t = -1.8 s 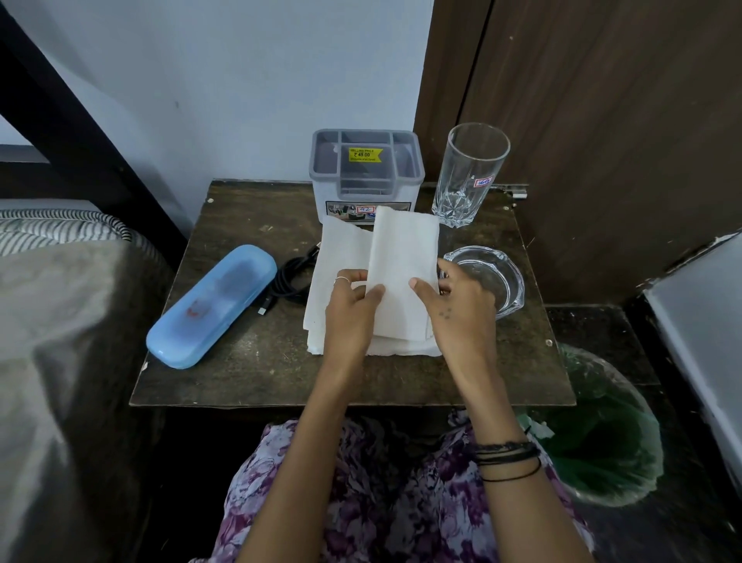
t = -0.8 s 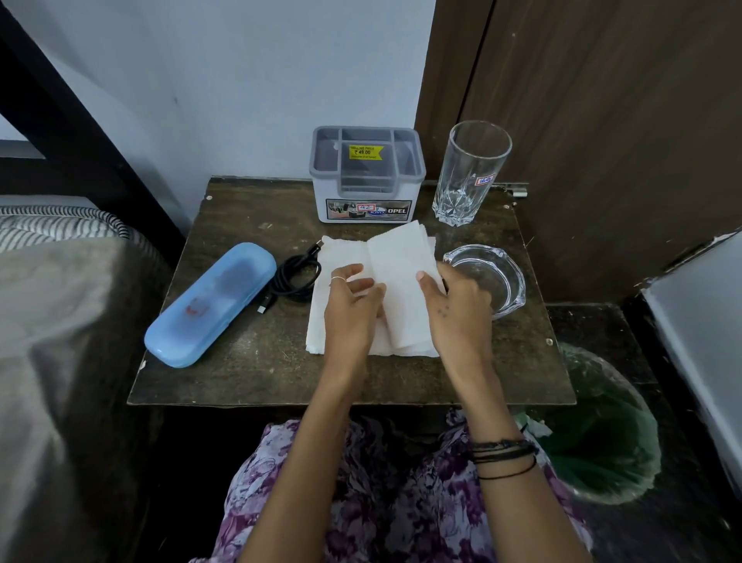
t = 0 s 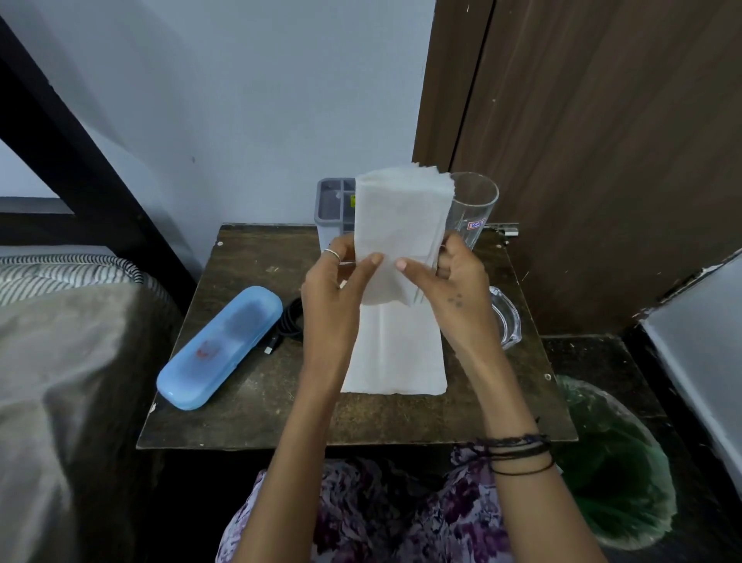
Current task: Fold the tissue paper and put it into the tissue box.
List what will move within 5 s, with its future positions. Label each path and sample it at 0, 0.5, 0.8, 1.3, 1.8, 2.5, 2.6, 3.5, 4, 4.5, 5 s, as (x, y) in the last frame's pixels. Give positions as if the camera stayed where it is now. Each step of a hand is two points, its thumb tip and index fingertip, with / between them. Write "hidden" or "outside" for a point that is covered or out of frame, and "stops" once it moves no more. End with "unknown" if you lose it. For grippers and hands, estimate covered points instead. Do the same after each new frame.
white tissue paper bundle: (400, 234) (392, 274) (395, 232) (369, 139) (373, 151) (375, 162) (378, 163) (376, 168) (372, 190) stops
white tissue paper bundle: (392, 342) (392, 342) (392, 342) (392, 342) (392, 342) (392, 342) (392, 342) (392, 342) (392, 342) (392, 342) (378, 335)
left hand: (377, 247)/(382, 236) (368, 307)/(376, 299) (365, 272)/(357, 259) (333, 192)/(344, 190) (346, 201)/(354, 198) (337, 205)/(330, 155) (337, 205)/(341, 179) (354, 203)/(342, 192) (348, 187)/(339, 191) (374, 282)/(372, 270) (340, 352)/(322, 318)
right hand: (397, 255)/(413, 231) (395, 304)/(394, 271) (402, 268)/(403, 261) (389, 181)/(391, 175) (398, 192)/(397, 172) (391, 205)/(396, 165) (389, 206)/(395, 163) (380, 202)/(395, 162) (389, 185)/(396, 171) (390, 249)/(390, 234) (405, 337)/(432, 309)

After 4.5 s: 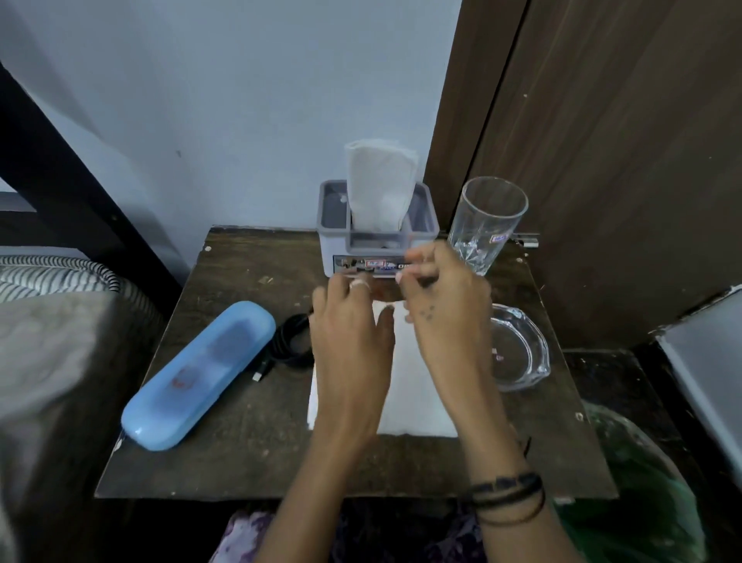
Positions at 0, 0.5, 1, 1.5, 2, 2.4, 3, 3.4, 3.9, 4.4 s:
white tissue paper bundle: (400, 371) (383, 361) (402, 349) (399, 321) (418, 284) (396, 162) (385, 187) (381, 188) (384, 191) (381, 205)
left hand: (382, 306)/(380, 291) (340, 386)/(320, 345) (389, 354)/(392, 349) (386, 348)/(379, 324) (384, 326)/(379, 340) (364, 219)/(353, 208) (349, 229)/(350, 220) (358, 236)/(341, 229) (367, 229)/(350, 220) (360, 194)/(348, 199)
right hand: (403, 268)/(403, 251) (417, 372)/(448, 338) (454, 331)/(438, 333) (417, 349)/(426, 314) (422, 320)/(422, 291) (401, 208)/(411, 215) (396, 222)/(405, 221) (395, 233)/(401, 191) (389, 208)/(391, 185) (397, 205)/(404, 203)

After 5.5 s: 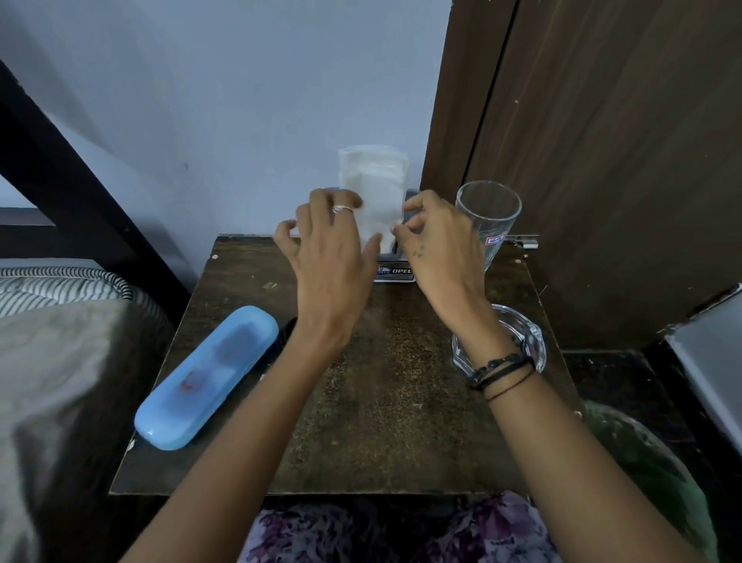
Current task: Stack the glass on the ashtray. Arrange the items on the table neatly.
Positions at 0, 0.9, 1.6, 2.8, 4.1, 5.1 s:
clear drinking glass: (486, 226) (481, 230) (549, 301) (516, 321) (490, 229) (495, 227)
round glass ashtray: (508, 342) (508, 342) (508, 342) (499, 352) (476, 258) (480, 258)
left hand: (372, 231)/(354, 200) (501, 248)/(460, 206) (570, 332)/(536, 251) (481, 376)/(463, 314) (467, 276)/(455, 251) (356, 255)/(306, 226)
right hand: (397, 219)/(405, 202) (472, 259)/(489, 212) (523, 326)/(572, 265) (504, 387)/(562, 327) (492, 284)/(504, 247) (439, 261)/(446, 257)

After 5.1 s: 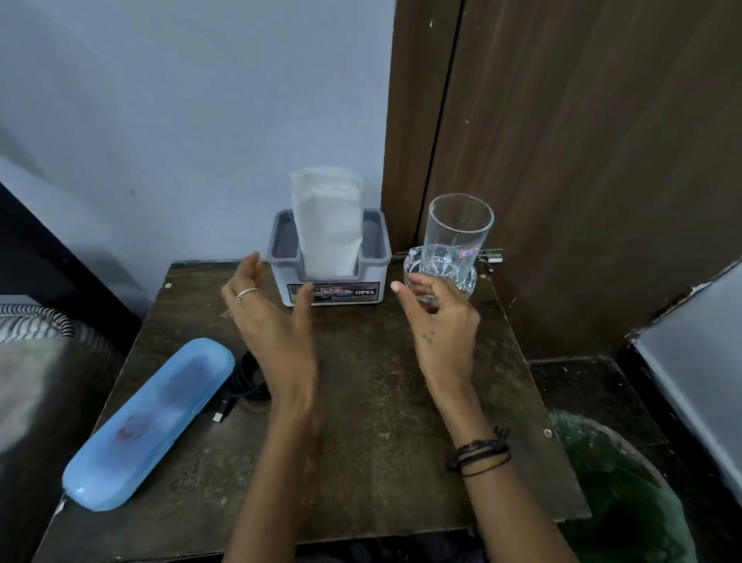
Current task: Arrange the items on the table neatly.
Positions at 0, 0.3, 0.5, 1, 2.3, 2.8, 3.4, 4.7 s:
gray plastic tissue holder: (330, 265) (331, 261) (343, 263) (349, 265) stops
coiled black cable: (248, 380) (248, 380) (248, 380) (248, 380) (253, 290) (264, 281) (248, 289) (248, 289)
light blue glasses case: (151, 421) (151, 421) (151, 421) (151, 421) (151, 421) (151, 421) (171, 412) (180, 297)
left hand: (310, 280)/(256, 252) (321, 282)/(285, 249) (324, 283)/(293, 247) (301, 304)/(281, 270) (217, 310)/(223, 284) (221, 290)/(236, 273) (163, 473)/(132, 400) (172, 336)/(156, 286)
right hand: (397, 281)/(405, 277) (354, 278)/(376, 261) (367, 277)/(385, 261) (376, 292)/(395, 267) (262, 308)/(257, 297) (269, 293)/(263, 288) (156, 504)/(201, 376) (157, 349)/(196, 289)

